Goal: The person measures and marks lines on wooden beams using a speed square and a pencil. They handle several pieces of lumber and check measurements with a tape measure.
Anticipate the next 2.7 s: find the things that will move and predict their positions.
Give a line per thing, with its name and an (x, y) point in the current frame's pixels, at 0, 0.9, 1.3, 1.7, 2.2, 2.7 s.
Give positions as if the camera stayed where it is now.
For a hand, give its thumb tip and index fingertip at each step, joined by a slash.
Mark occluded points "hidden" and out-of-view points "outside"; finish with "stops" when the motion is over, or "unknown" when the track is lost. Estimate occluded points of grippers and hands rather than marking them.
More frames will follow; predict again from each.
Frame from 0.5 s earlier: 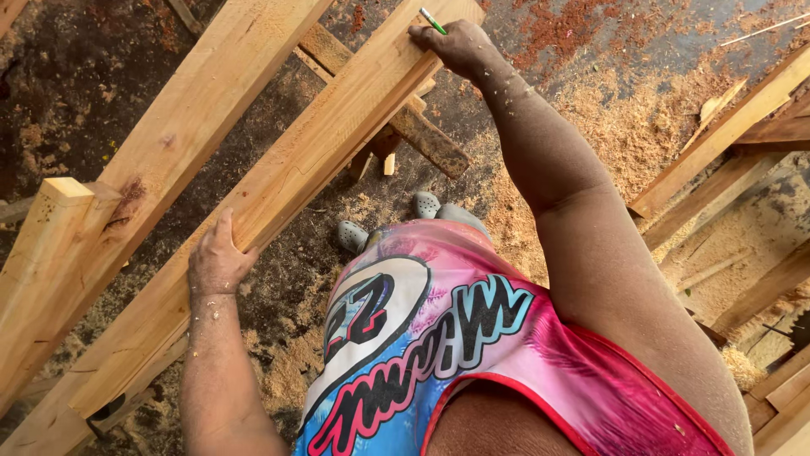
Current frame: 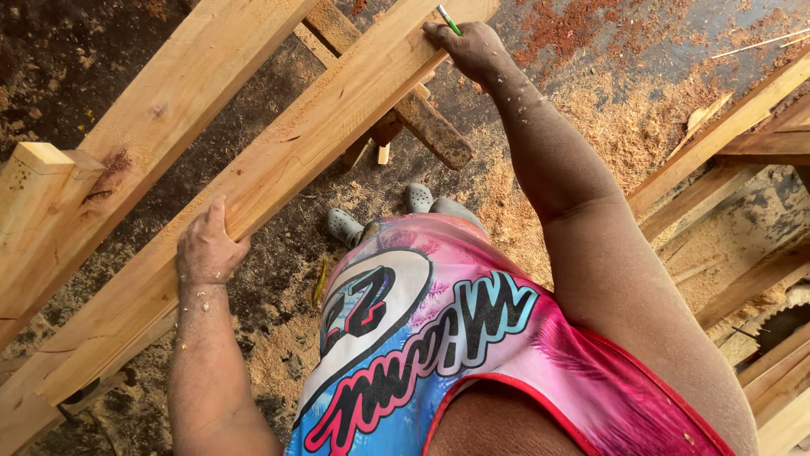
long wooden beam: (251, 185) (227, 212) stops
green pencil: (451, 23) (470, 61) (462, 58) (455, 44) (446, 73) (101, 340)
left hand: (248, 240)/(219, 193) (228, 280)/(219, 274) (179, 304)/(208, 257) (176, 306)/(202, 253) (185, 344)/(193, 332) (74, 392)/(113, 367)
right hand: (432, 26)/(440, 48) (444, 81)/(438, 62) (438, 77)/(429, 62) (431, 66)/(426, 59) (433, 43)/(430, 17) (128, 360)/(80, 329)

